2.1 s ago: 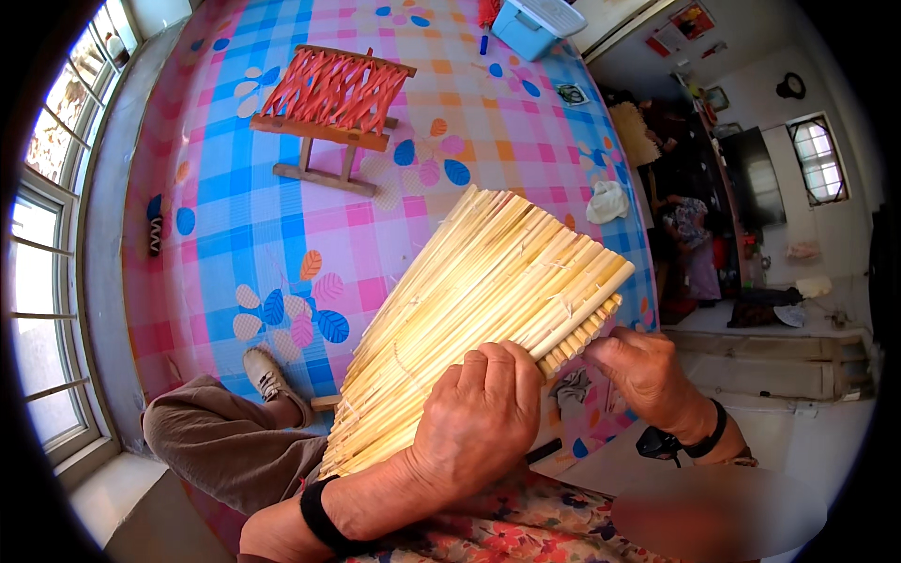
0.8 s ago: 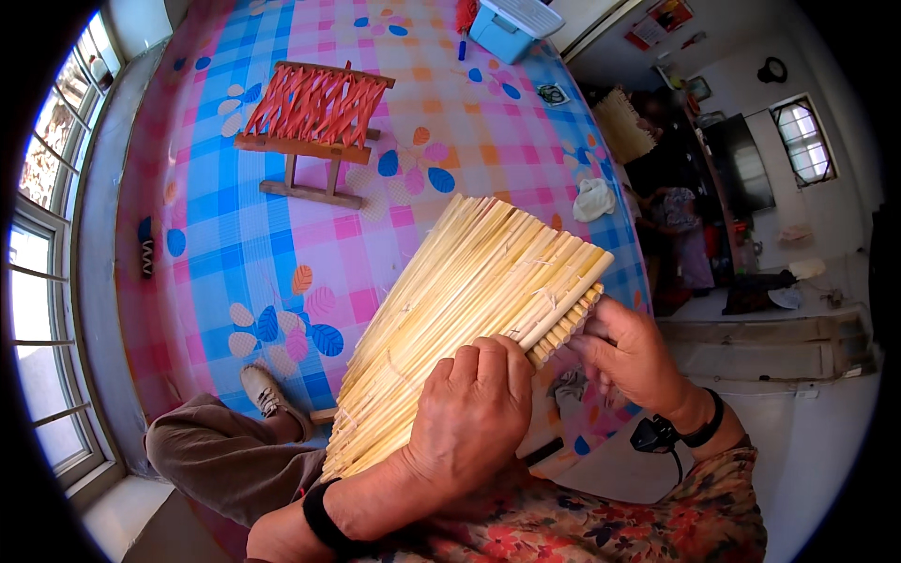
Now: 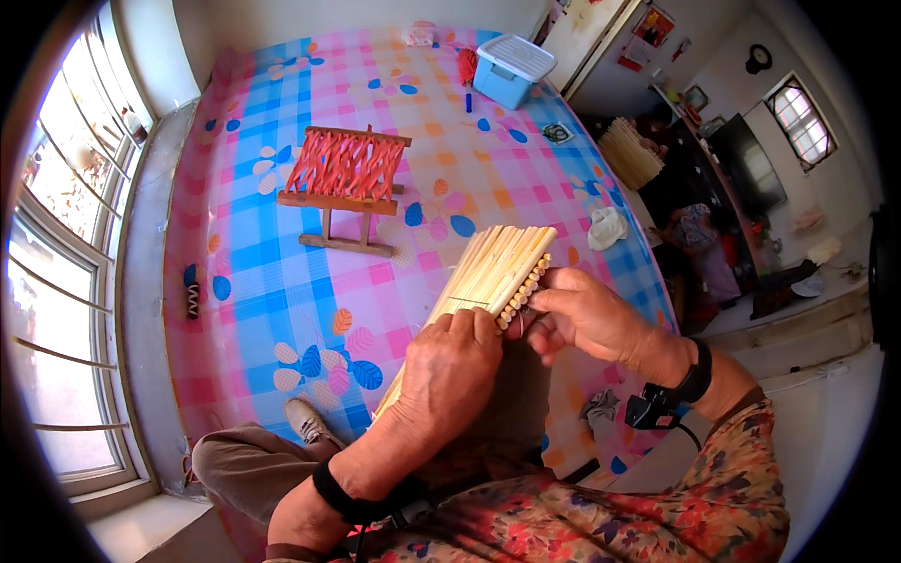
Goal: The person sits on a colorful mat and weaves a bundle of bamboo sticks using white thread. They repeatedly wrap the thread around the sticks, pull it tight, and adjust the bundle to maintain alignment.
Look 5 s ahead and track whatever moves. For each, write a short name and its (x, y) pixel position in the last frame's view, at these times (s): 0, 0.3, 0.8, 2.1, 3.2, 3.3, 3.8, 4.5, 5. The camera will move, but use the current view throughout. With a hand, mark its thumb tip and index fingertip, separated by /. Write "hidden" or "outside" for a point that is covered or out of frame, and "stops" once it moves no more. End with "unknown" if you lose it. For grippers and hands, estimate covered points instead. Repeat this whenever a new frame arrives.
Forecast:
woven bamboo stick panel: (479, 289) (433, 297) (346, 396) (310, 387) (297, 398) (299, 402) (288, 420) (294, 418) (302, 426)
white thread: (524, 322) (503, 294) (503, 294) (503, 294) (405, 275) (367, 321) (323, 383) (388, 243) (377, 273)
metal sewing needle: (470, 300) (470, 300) (360, 370) hidden hidden hidden hidden hidden hidden
left hand: (485, 336)/(480, 333) (413, 303)/(409, 284) (337, 414)/(340, 392) (366, 429)/(356, 411) (287, 406)/(277, 383) (289, 407)/(279, 382) (294, 436)/(279, 408) (300, 427)/(286, 410) (313, 451)/(298, 426)
right hand: (533, 293)/(511, 294) (551, 247)/(544, 255) (375, 370)/(388, 381) (363, 389)/(383, 396) (378, 207)/(377, 212) (341, 285)/(333, 283) (315, 393)/(317, 390) (428, 109)/(426, 113) (395, 120)/(388, 124)

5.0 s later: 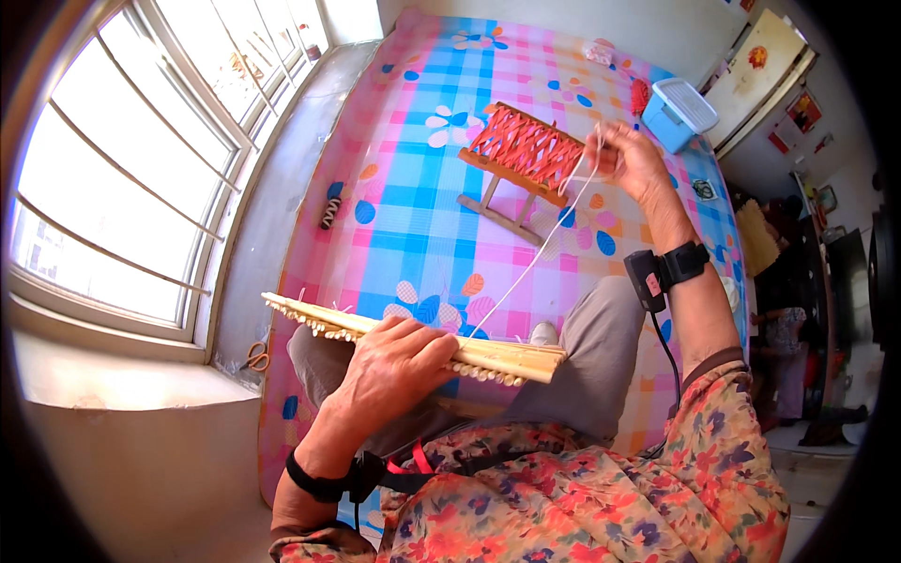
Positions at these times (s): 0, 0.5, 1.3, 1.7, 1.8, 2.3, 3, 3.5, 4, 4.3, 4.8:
woven bamboo stick panel: (453, 348) (443, 345) (431, 363) (426, 367) (424, 366) (416, 377) (440, 365) (448, 360) (462, 365) stops
white thread: (542, 251) (531, 287) (496, 383) (515, 346) (510, 356) (461, 294) (548, 347) (619, 347) (597, 274) (598, 277) (619, 296)
metal sewing needle: hidden hidden hidden hidden hidden hidden (560, 295) (637, 305) (700, 265) hidden hidden
left hand: (448, 375)/(453, 346) (462, 391)/(469, 364) (460, 422)/(466, 390) (460, 430)/(474, 399) (464, 430)/(477, 401) (465, 442)/(478, 414) (483, 429)/(461, 405) (562, 400)/(562, 375) (450, 296)/(460, 313) (449, 302)/(456, 322) (493, 309)/(491, 260)
right hand: (604, 128)/(596, 129) (508, 316)/(478, 296) (515, 374)/(517, 374) (523, 318)/(522, 342) (509, 321)/(511, 346) (477, 317)/(480, 340) (605, 304)/(601, 302) (663, 334)/(663, 325) (715, 266)/(714, 267) (727, 274)/(726, 278) (645, 278)/(643, 274)

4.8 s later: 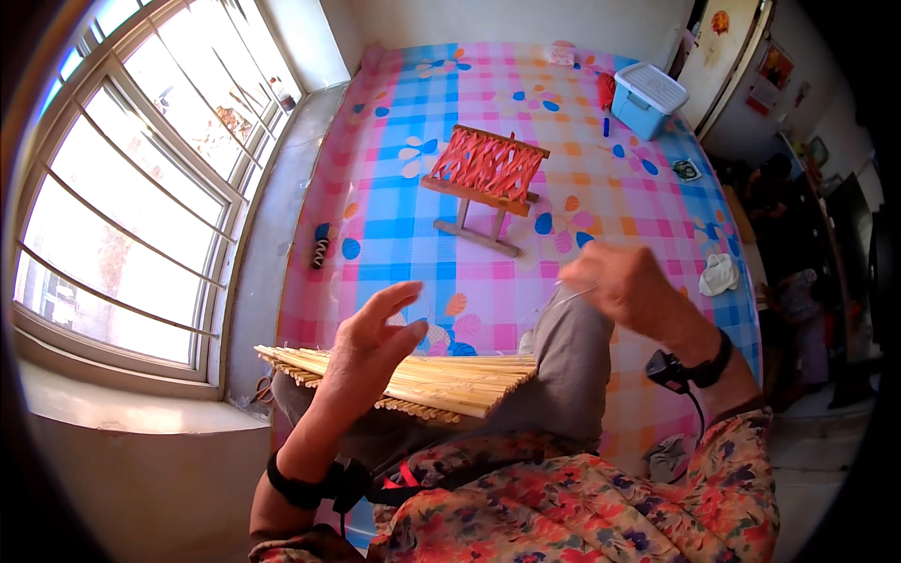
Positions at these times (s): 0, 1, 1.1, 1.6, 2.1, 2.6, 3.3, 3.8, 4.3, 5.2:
woven bamboo stick panel: (415, 383) (415, 383) (415, 383) (406, 385) (387, 403) (382, 404) (383, 402) (383, 403) (385, 403) (384, 422)
white thread: (566, 300) (419, 321) (413, 323) (415, 340) (409, 373) (404, 376) (405, 378) (406, 378) (405, 377) (404, 397)
metal sewing needle: hidden (455, 267) (445, 269) (411, 303) (394, 432) (395, 433) (399, 431) (402, 431) (400, 435) (392, 461)
left hand: (423, 327)/(421, 283) (398, 359)/(396, 354) (399, 366)/(397, 359) (397, 438)/(381, 388) (373, 442)/(369, 426) (372, 445)/(369, 426) (376, 447)/(373, 425) (385, 452)/(376, 423) (387, 456)/(376, 425) (376, 478)/(369, 453)
right hand: (585, 279)/(583, 275) (450, 276)/(453, 273) (439, 274)/(441, 270) (423, 311)/(407, 305) (422, 426)/(405, 425) (423, 421)/(411, 426) (423, 422)/(415, 426) (427, 418)/(417, 424) (429, 420)/(409, 429) (432, 446)/(400, 451)

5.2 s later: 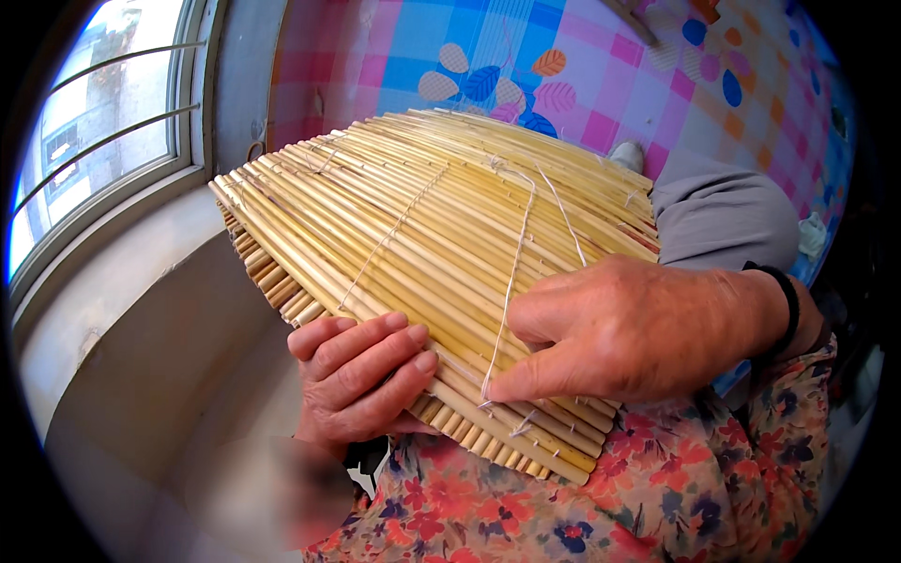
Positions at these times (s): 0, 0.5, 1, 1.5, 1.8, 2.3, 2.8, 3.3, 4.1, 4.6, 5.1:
woven bamboo stick panel: (443, 260) (405, 253) (484, 165) (483, 156) (487, 161) (482, 175) (474, 198) (482, 201) (474, 174) (478, 193) (489, 200)
white thread: (517, 260) (489, 280) hidden hidden hidden hidden hidden hidden hidden hidden hidden
metal sewing needle: (486, 404) (502, 361) (611, 96) (642, 98) (656, 105) (641, 123) (602, 123) (603, 122) (609, 120) hidden hidden
left hand: (444, 413)/(432, 360) (465, 367)/(447, 312) (561, 144)/(545, 103) (578, 141)/(557, 95) (581, 147)/(565, 106) (575, 163)/(552, 119) (560, 192)/(536, 143) (564, 193)/(538, 146) (569, 164)/(563, 124) (563, 180)/(550, 142) (559, 173)/(545, 137)
right hand: (559, 385)/(502, 388) (561, 350)/(536, 344) (650, 111)/(631, 98) (662, 99)/(644, 85) (672, 101)/(646, 89) (665, 117)/(643, 108) (645, 132)/(627, 122) (645, 140)/(622, 136) (641, 126)/(616, 114) (628, 154)/(610, 145) (601, 151)/(569, 113)

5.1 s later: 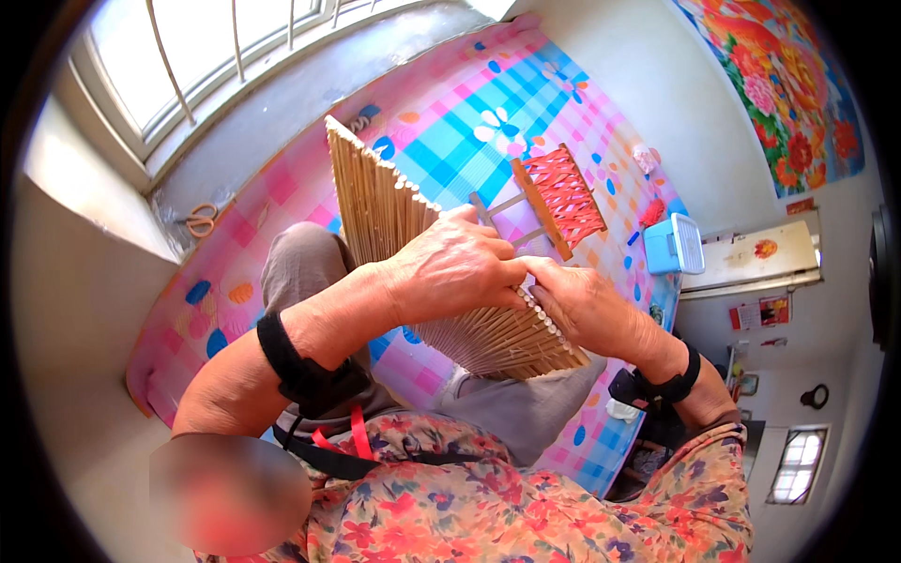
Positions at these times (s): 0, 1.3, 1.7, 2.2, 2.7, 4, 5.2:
woven bamboo stick panel: (450, 321) (556, 314) (577, 278) (572, 320) (584, 339) (598, 309) (428, 271)
white thread: hidden hidden (533, 287) (536, 383) (542, 390) (627, 361) (548, 383)
left hand: (509, 305)/(508, 280) (571, 239)/(556, 227) (555, 195)/(535, 185) (542, 299)/(542, 286) (550, 363)/(563, 345) (575, 274)/(573, 258) (428, 157)/(408, 144)
right hand: (538, 293)/(525, 269) (578, 263)/(565, 284) (556, 402)/(560, 401) (561, 371)/(567, 348) (542, 418)/(532, 416) (623, 404)/(617, 405) (572, 423)/(571, 417)

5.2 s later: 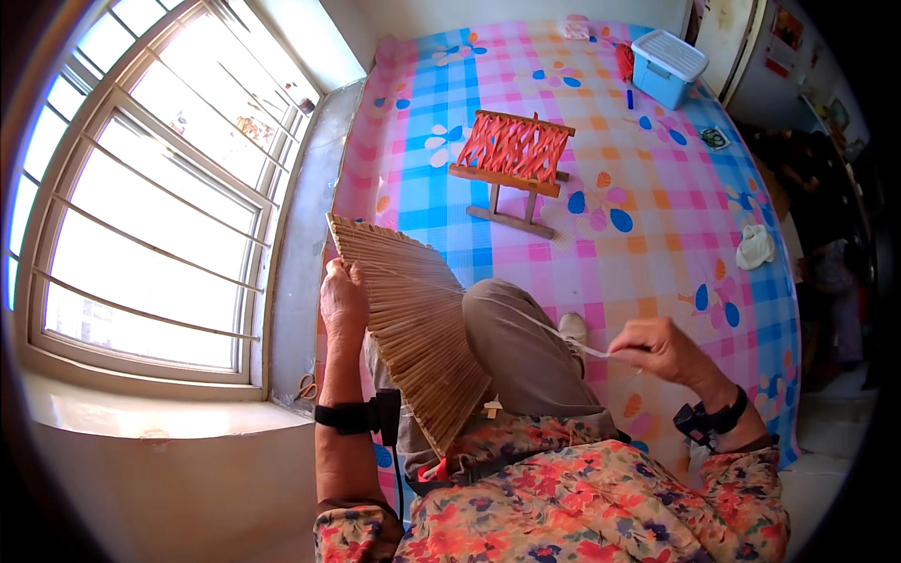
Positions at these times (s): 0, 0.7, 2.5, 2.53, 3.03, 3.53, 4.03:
woven bamboo stick panel: (420, 324) (395, 287) (437, 289) (437, 287) (437, 292) (437, 298) (441, 299)
white thread: (563, 338) (439, 311) hidden hidden (540, 256) hidden hidden
metal sewing needle: hidden hidden (406, 252) (406, 253) (403, 271) (403, 278) (416, 279)
left hand: (354, 263)/(343, 265) (496, 337)/(496, 308) (388, 293)/(385, 271) (389, 295)/(386, 273) (392, 314)/(390, 283) (393, 321)/(390, 289) (403, 326)/(399, 293)
right hand: (616, 356)/(612, 351) (497, 339)/(493, 329) (427, 260)/(418, 247) (427, 262)/(418, 249) (432, 282)/(418, 268) (436, 286)/(417, 275) (454, 287)/(434, 276)

